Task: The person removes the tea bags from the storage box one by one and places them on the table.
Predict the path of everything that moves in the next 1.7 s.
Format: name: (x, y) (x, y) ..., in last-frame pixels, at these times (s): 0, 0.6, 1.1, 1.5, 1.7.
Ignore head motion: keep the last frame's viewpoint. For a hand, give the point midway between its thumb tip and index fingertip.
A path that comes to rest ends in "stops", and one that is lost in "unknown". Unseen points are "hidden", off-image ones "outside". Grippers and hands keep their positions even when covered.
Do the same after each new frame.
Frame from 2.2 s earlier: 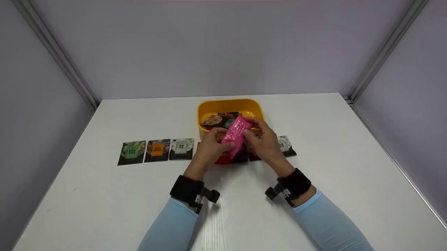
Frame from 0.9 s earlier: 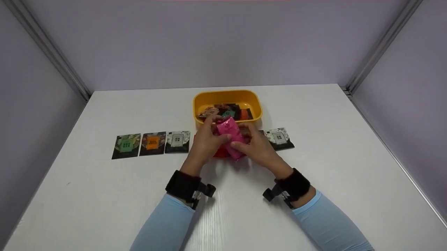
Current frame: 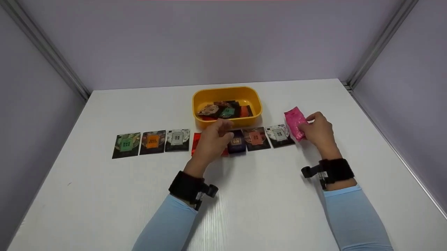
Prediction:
left hand: (232, 130) (230, 128) (228, 131) (216, 125) (207, 117)
right hand: (303, 122) (304, 130) (295, 121) (265, 120) (250, 114)

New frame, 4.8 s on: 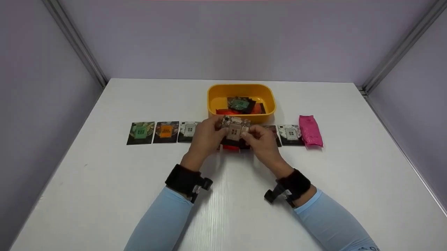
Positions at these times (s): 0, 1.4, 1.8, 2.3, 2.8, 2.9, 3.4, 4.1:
dark tea bag with beige label: (235, 131) (218, 140) (180, 143) (136, 158) (136, 158) (136, 157) (135, 158) (124, 160)
left hand: (227, 125) (210, 137) (171, 139) (126, 154) (126, 157) (127, 158) (125, 157) (168, 135)
right hand: (241, 134) (242, 133) (242, 133) (240, 135) (241, 135) (241, 135) (241, 134) (249, 126)

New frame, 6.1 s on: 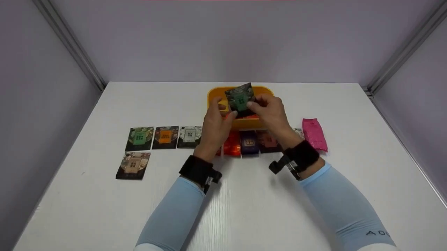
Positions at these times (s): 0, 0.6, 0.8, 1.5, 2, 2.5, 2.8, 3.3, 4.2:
dark tea bag with teal-green label: (241, 100) (239, 127) (239, 134) (233, 140) (186, 152) (162, 164) stops
left hand: (229, 105) (229, 121) (228, 126) (224, 130) (179, 141) (152, 155) (147, 158) (168, 167) (167, 162)
right hand: (247, 104) (244, 131) (245, 129) (239, 135) (237, 136) (236, 140) stops

